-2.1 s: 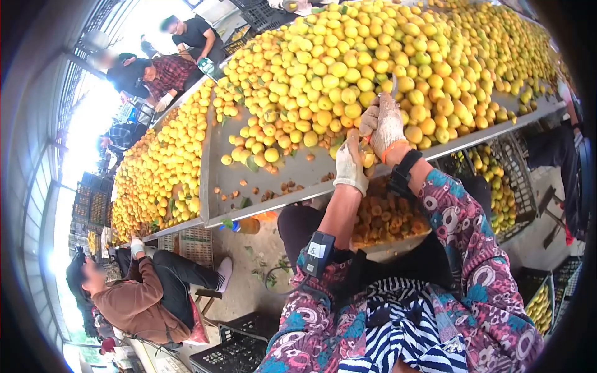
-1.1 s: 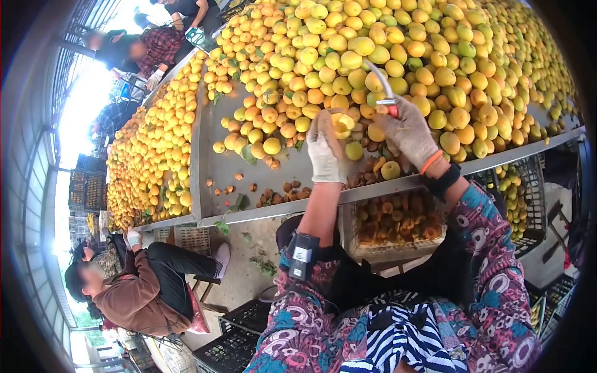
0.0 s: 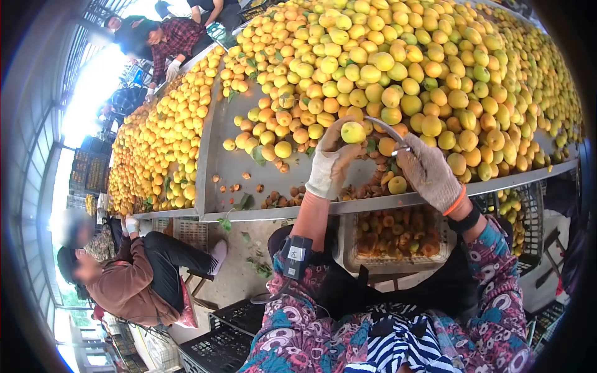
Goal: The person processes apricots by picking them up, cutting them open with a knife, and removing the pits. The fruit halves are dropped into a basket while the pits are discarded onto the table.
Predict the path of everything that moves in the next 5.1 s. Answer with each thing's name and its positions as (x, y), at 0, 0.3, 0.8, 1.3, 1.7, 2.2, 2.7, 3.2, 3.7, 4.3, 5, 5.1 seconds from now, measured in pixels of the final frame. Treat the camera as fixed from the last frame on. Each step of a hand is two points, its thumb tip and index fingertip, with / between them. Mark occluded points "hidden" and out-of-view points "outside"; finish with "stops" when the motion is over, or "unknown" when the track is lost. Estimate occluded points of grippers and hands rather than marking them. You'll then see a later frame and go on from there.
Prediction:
curved knife with red handle: (402, 145) (388, 155) (378, 156) (372, 152) (372, 143) (375, 129) (370, 142) (367, 140) (436, 97) (459, 101) (430, 106) (437, 101)
greenish-yellow apricot: (353, 132) (341, 139) (335, 141) (339, 136) (353, 133) (357, 126) (364, 131) (359, 129) (340, 147) (351, 141) (364, 134) hidden
green leaf: hidden hidden hidden hidden hidden hidden hidden hidden hidden hidden (362, 140) (372, 152)
left hand: (359, 147)/(353, 119) (353, 148)/(344, 125) (355, 151)/(343, 131) (347, 134)/(344, 124) (337, 122)/(365, 126) (350, 123)/(363, 114) (354, 133)/(352, 121) (352, 135)/(364, 126) (348, 146)/(352, 142) (375, 153)/(370, 130) (355, 121)/(375, 128) (366, 129)/(373, 125)
right hand: (402, 157)/(402, 151) (386, 168)/(387, 157) (377, 170)/(381, 161) (369, 167)/(371, 153) (369, 155)/(374, 138) (371, 146)/(373, 131) (368, 157)/(365, 144) (367, 153)/(359, 153) (423, 102)/(424, 101) (446, 105)/(445, 104) (425, 106)/(412, 114) (429, 102)/(416, 108)

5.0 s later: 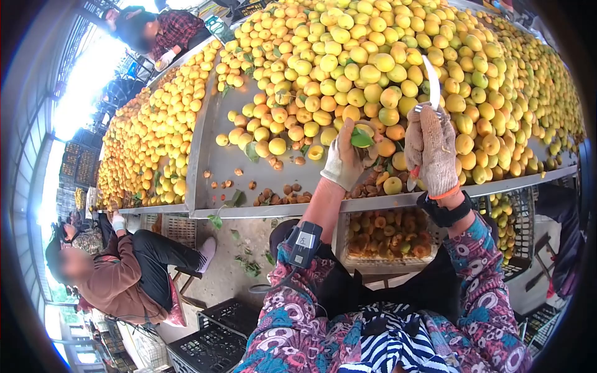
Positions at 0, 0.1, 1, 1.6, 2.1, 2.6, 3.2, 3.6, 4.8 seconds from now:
curved knife with red handle: (432, 108) (440, 104) (449, 135) (451, 107) (442, 108) (449, 115) (453, 121) (441, 126) (449, 129)
greenish-yellow apricot: (364, 133) hidden hidden hidden hidden (400, 176) (407, 186) (411, 198) hidden
green leaf: (361, 139) (370, 151) hidden hidden hidden hidden hidden hidden hidden
left hand: (355, 120)/(374, 128) (366, 128)/(372, 125) (385, 140)/(401, 150) (390, 145)/(398, 149) (387, 144)/(398, 149) (408, 178)/(405, 160) (415, 185)/(417, 164) (418, 186)/(417, 180) (391, 152)/(375, 148)
right hand: (427, 108)/(414, 115) (433, 104)/(418, 109) (443, 130)/(426, 116) (448, 109)/(426, 96) (437, 101)/(425, 106) (445, 112)/(430, 110) (450, 118)/(435, 124) (439, 126)/(427, 137) (444, 128)/(433, 138)

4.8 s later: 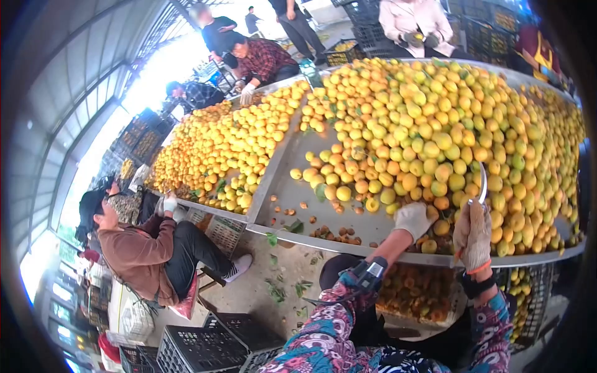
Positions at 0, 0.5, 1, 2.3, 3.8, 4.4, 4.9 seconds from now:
curved knife with red handle: (479, 202) (476, 202) (468, 197) (439, 221) (428, 208) (427, 212) (454, 200)
orange-yellow apricot: (431, 212) (431, 205) (431, 196) (413, 197) (418, 203) stops
left hand: (435, 218)/(422, 213) (432, 230)/(433, 209) (434, 209)/(429, 180) (415, 201)/(416, 200) (421, 198)/(425, 199) (415, 202)/(428, 197) (411, 204)/(418, 206)
right hand: (476, 201)/(467, 208) (470, 204)/(464, 208) (466, 203)/(460, 207) (434, 231)/(435, 220) (420, 221)/(425, 211) (421, 222)/(417, 212) (434, 211)/(442, 198)

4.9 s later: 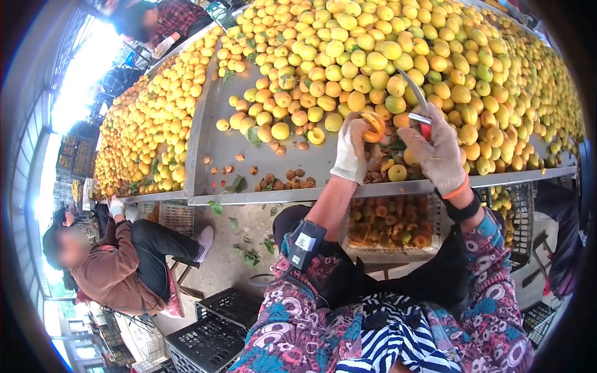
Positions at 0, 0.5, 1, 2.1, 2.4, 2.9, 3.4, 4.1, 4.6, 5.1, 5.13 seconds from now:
curved knife with red handle: (424, 115) (420, 112) (439, 114) (479, 103) (456, 116) (441, 113) (454, 103) (451, 100) (450, 107) (464, 122) (466, 129)
orange-yellow apricot: (372, 127) (397, 135) (423, 130) (417, 158) (414, 168) (408, 173) (407, 164) (402, 166) (377, 149) (373, 191) (378, 199)
left hand: (366, 126)/(375, 128) (386, 138)/(385, 119) (415, 212)/(424, 196) (416, 145)/(422, 146) (405, 137)/(412, 145) (400, 139)/(407, 146) (388, 135)/(397, 142) (404, 145)/(403, 155) (374, 124)/(382, 138) (386, 173)/(384, 179) (393, 182)/(390, 188)
right hand: (400, 131)/(407, 113) (409, 116)/(406, 118) (432, 121)/(429, 122) (467, 106)/(459, 95) (441, 118)/(437, 99) (440, 115)/(425, 105) (447, 95)/(436, 101) (456, 102)/(448, 115) (445, 105)/(440, 123) (470, 111)/(460, 123) (474, 113)/(464, 124)

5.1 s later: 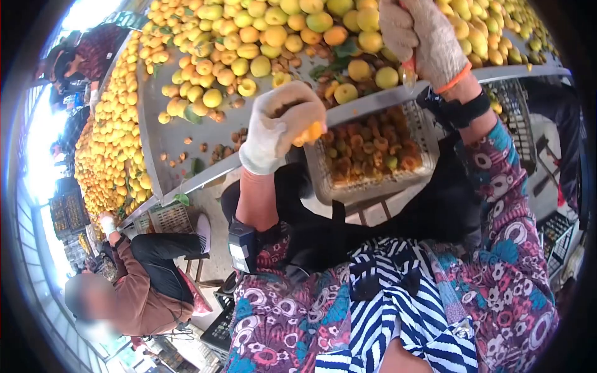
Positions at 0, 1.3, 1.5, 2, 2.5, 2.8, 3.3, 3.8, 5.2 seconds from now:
curved knife with red handle: (399, 9) (472, 41) (474, 39) (489, 53) (480, 56) (497, 59) (501, 60) (483, 53) (249, 120)
yellow apricot half: (281, 80) (281, 80) (281, 80) (281, 80) (281, 80) (282, 75) (350, 88) hidden hidden
yellow apricot: (345, 93) (345, 93) (345, 93) (345, 93) (345, 93) (345, 93) (328, 94) (314, 96) (220, 113)
left hand: (318, 106)/(321, 114) (360, 150)/(359, 145) (380, 163)/(379, 159) (304, 80)/(287, 61) (291, 82)/(275, 75) (289, 84)/(279, 80) (356, 91)/(346, 73) (319, 103)/(312, 86) (182, 117)/(215, 104)
right hand: outside/(394, 3) (482, 35)/(466, 40) (482, 35)/(468, 37) (483, 47)/(473, 53) (475, 50)/(467, 56) (493, 54)/(484, 59) (498, 57)/(491, 62) (486, 52)/(471, 58) (251, 135)/(258, 125)

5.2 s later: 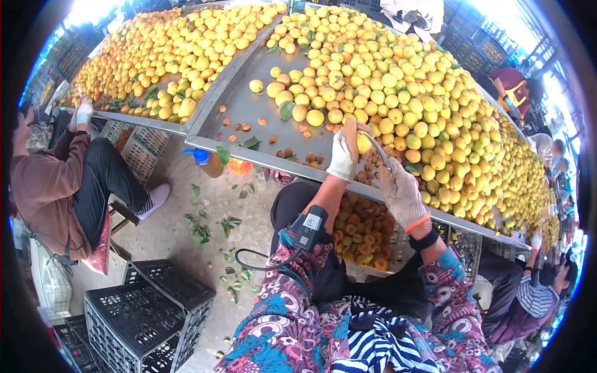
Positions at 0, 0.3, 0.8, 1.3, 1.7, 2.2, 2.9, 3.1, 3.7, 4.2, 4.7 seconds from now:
curved knife with red handle: (386, 164) (384, 166) (370, 164) (396, 150) (382, 147) (376, 150) (372, 155) (372, 152) (375, 150) (418, 145) (406, 137)
yellow apricot: (362, 142) (360, 143) (359, 147) (382, 138) (371, 140) (364, 136) (365, 142) (365, 139) (368, 140) (372, 144) (382, 149)
left hand: (348, 118)/(368, 135) (348, 119)/(365, 137) (341, 129)/(366, 139) (373, 130)/(387, 131) (363, 137)/(380, 140) (353, 129)/(365, 130) (356, 132)/(371, 137) (356, 130)/(374, 138) (357, 135)/(372, 142) (365, 137)/(377, 145) (371, 141)/(377, 145)
right hand: (381, 172)/(385, 170) (379, 174)/(384, 173) (367, 173)/(370, 167) (389, 159)/(385, 158) (375, 156)/(380, 146) (369, 157)/(373, 144) (367, 161)/(369, 149) (365, 158)/(359, 156) (371, 158)/(366, 165) (399, 149)/(403, 146) (396, 136)/(394, 139)

